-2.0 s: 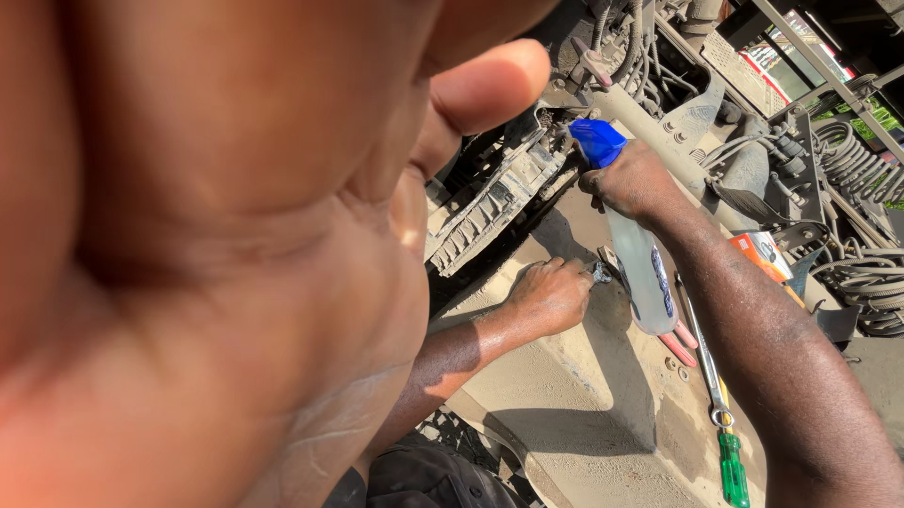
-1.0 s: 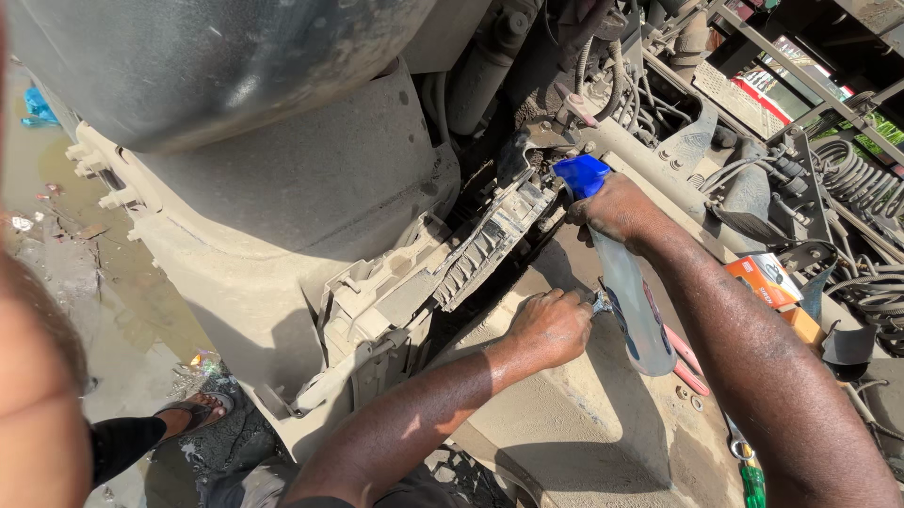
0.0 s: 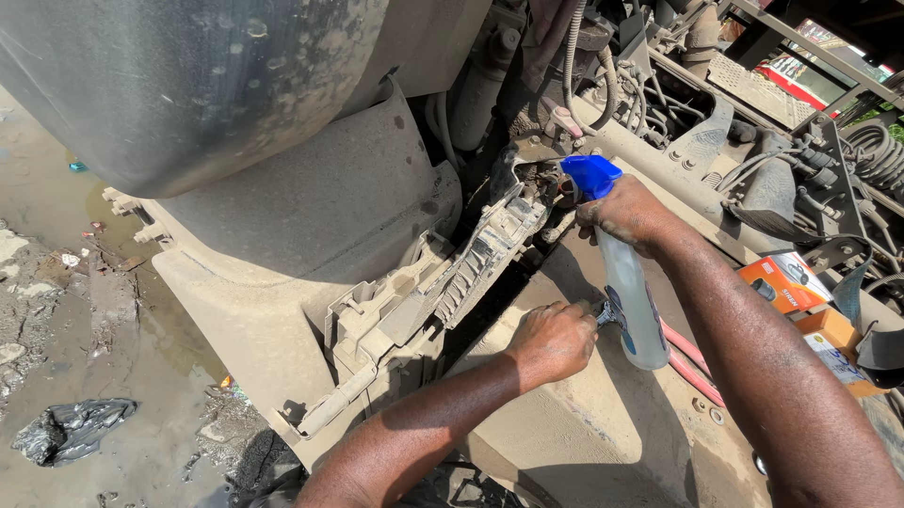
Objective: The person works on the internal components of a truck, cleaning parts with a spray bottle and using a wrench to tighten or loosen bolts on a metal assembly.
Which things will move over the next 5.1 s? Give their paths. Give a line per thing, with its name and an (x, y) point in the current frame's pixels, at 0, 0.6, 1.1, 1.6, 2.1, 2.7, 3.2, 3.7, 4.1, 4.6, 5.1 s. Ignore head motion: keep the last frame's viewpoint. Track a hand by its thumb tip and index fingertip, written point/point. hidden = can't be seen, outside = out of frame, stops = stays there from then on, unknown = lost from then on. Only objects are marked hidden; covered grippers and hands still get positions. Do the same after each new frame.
clear spray bottle with blue trigger head: (624, 274) (634, 281) (613, 271) (592, 244) (580, 242) (599, 226) (601, 221) (594, 230) (596, 217) (586, 218) (757, 234)
small silver open-end wrench: (605, 313) (602, 315) (596, 316) (579, 320) stops
left hand: (590, 338)/(582, 334) (588, 338)/(580, 334) (581, 341)/(573, 335) (504, 250)/(512, 236) (491, 144)/(501, 148) (527, 163)/(538, 147) (534, 171)/(538, 155) (538, 164)/(541, 162) (533, 160)/(540, 152) (523, 168)/(530, 150) (509, 161)/(517, 150)
right hand: (576, 221)/(579, 220) (567, 224)/(577, 228) (561, 228)/(570, 230) (565, 222)/(570, 224) (546, 217)/(564, 226) (564, 198)/(567, 199) (570, 208)/(574, 210) (528, 169)/(539, 168) (570, 193)/(567, 185) (559, 200)/(569, 198) (729, 228)/(743, 236)

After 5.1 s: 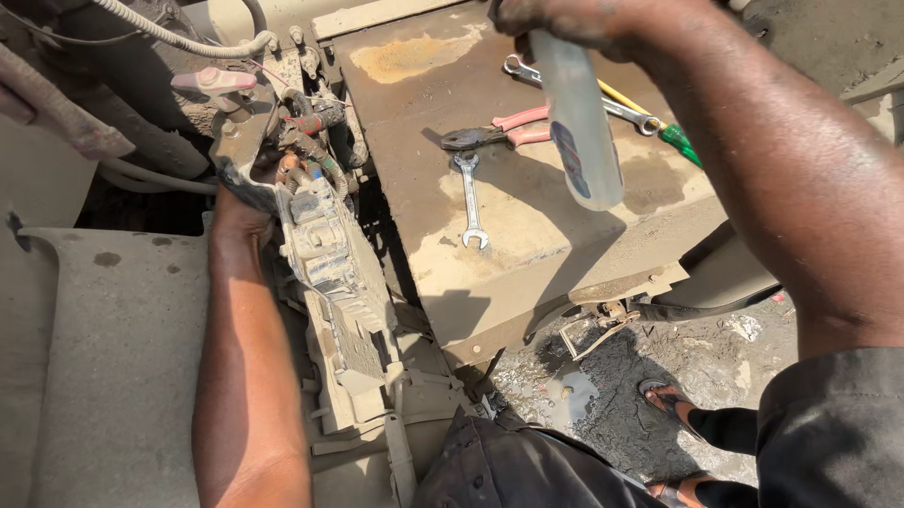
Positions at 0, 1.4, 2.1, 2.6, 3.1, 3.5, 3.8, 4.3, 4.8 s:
clear spray bottle with blue trigger head: (571, 92) (688, 102) stops
small silver open-end wrench: (470, 202) (485, 206) (460, 151) (170, 211) (249, 227) (262, 213) (266, 211) (271, 209) hidden
left hand: (279, 157)/(271, 138) (301, 177)/(293, 172) (183, 198)/(186, 186) (202, 254)/(173, 242) (261, 232)/(238, 236) (277, 211)/(256, 207) (277, 214)/(258, 208) (282, 213)/(267, 205) (252, 209)/(250, 208)
right hand: (510, 41)/(523, 32) (488, 222)/(482, 223) (452, 161)/(450, 155) (347, 129)/(339, 136) (349, 161)/(331, 161) (342, 154)/(322, 158) stops

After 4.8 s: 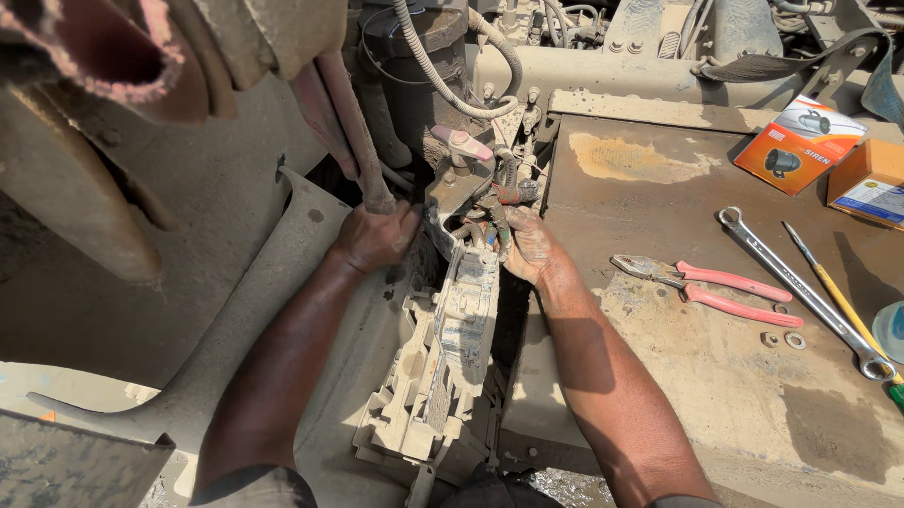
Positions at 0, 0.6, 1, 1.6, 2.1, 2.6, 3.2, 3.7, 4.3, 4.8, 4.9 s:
small silver open-end wrench: hidden hidden hidden hidden hidden (413, 213) (413, 240) (417, 247) (425, 247) hidden hidden
left hand: (407, 223)/(406, 222) (424, 208)/(431, 196) (425, 207)/(425, 200) (412, 220)/(421, 203) (413, 207)/(420, 188) (395, 216)/(407, 206) (413, 250)/(404, 239) (424, 254)/(417, 246) (406, 255)/(409, 243) (420, 207)/(413, 202) (428, 194)/(419, 191)
right hand: (501, 211)/(482, 209) (496, 220)/(476, 217) (496, 230)/(475, 228) (491, 222)/(470, 224) (494, 219)/(477, 215) (497, 218)/(477, 221) (504, 210)/(483, 214) stops

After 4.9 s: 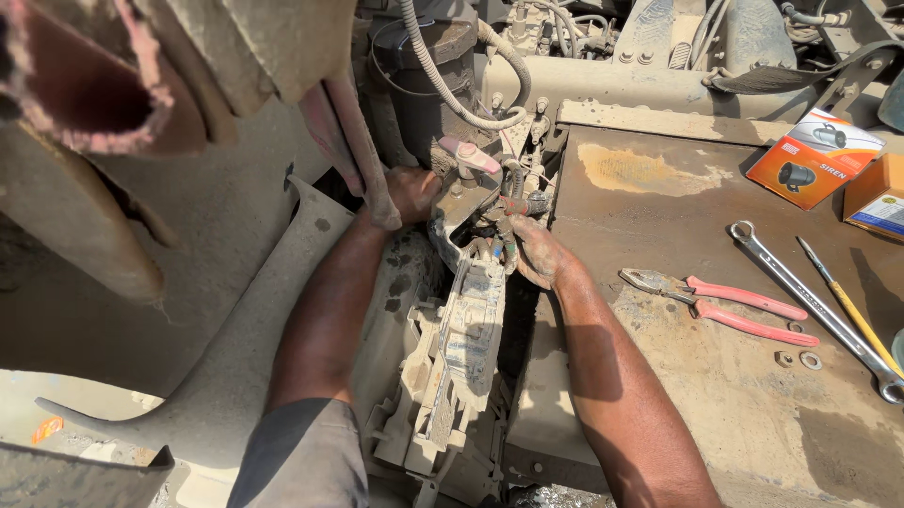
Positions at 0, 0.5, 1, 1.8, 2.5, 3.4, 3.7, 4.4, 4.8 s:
small silver open-end wrench: hidden hidden hidden hidden (419, 214) (421, 249) (426, 247) (416, 247) (422, 229)
left hand: (434, 200)/(425, 196) (434, 199)/(438, 202) (441, 212)/(442, 203) (441, 198)/(440, 199) (422, 211)/(414, 207) (412, 265)/(410, 248) (423, 261)/(415, 253) (424, 258)/(413, 241) (417, 243)/(414, 227)

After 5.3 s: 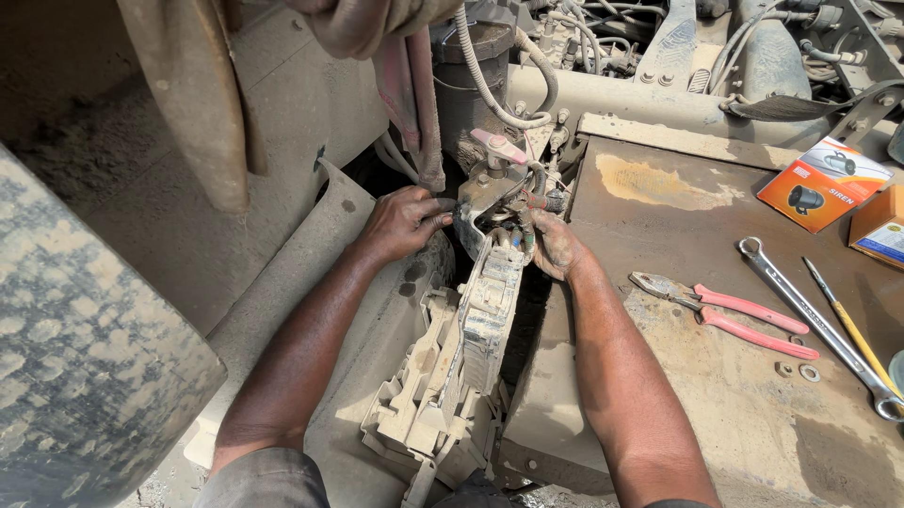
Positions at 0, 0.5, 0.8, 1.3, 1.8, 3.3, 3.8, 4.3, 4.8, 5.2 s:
small silver open-end wrench: hidden hidden hidden hidden hidden hidden (452, 224) (446, 218) (441, 212) (436, 208)
left hand: (449, 223)/(448, 206) (451, 214)/(450, 196) (445, 211)/(447, 200) (457, 186)/(458, 188) (433, 198)/(428, 199) (452, 235)/(451, 209) (455, 236)/(455, 216) (454, 203)/(446, 206) (452, 211)/(447, 210) (444, 220)/(418, 224)

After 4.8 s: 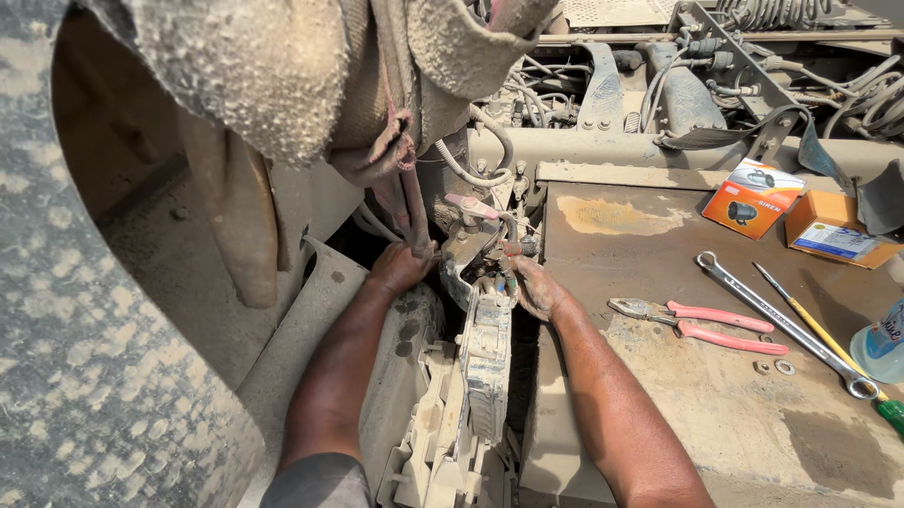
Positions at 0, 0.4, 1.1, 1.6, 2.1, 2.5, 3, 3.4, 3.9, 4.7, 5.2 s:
small silver open-end wrench: (425, 264) (420, 260) (423, 284) (421, 279) (418, 264) (424, 281) (427, 281) hidden hidden (425, 271) (421, 290)
left hand: (433, 259)/(428, 259) (430, 271)/(404, 278) (437, 288)/(420, 285) (429, 294)/(420, 279) (408, 278)/(400, 266) (427, 290)/(421, 272) (424, 289)/(423, 272) (425, 278)/(429, 262) (437, 236)/(429, 222) (419, 279)/(405, 297) (431, 300)/(425, 282)

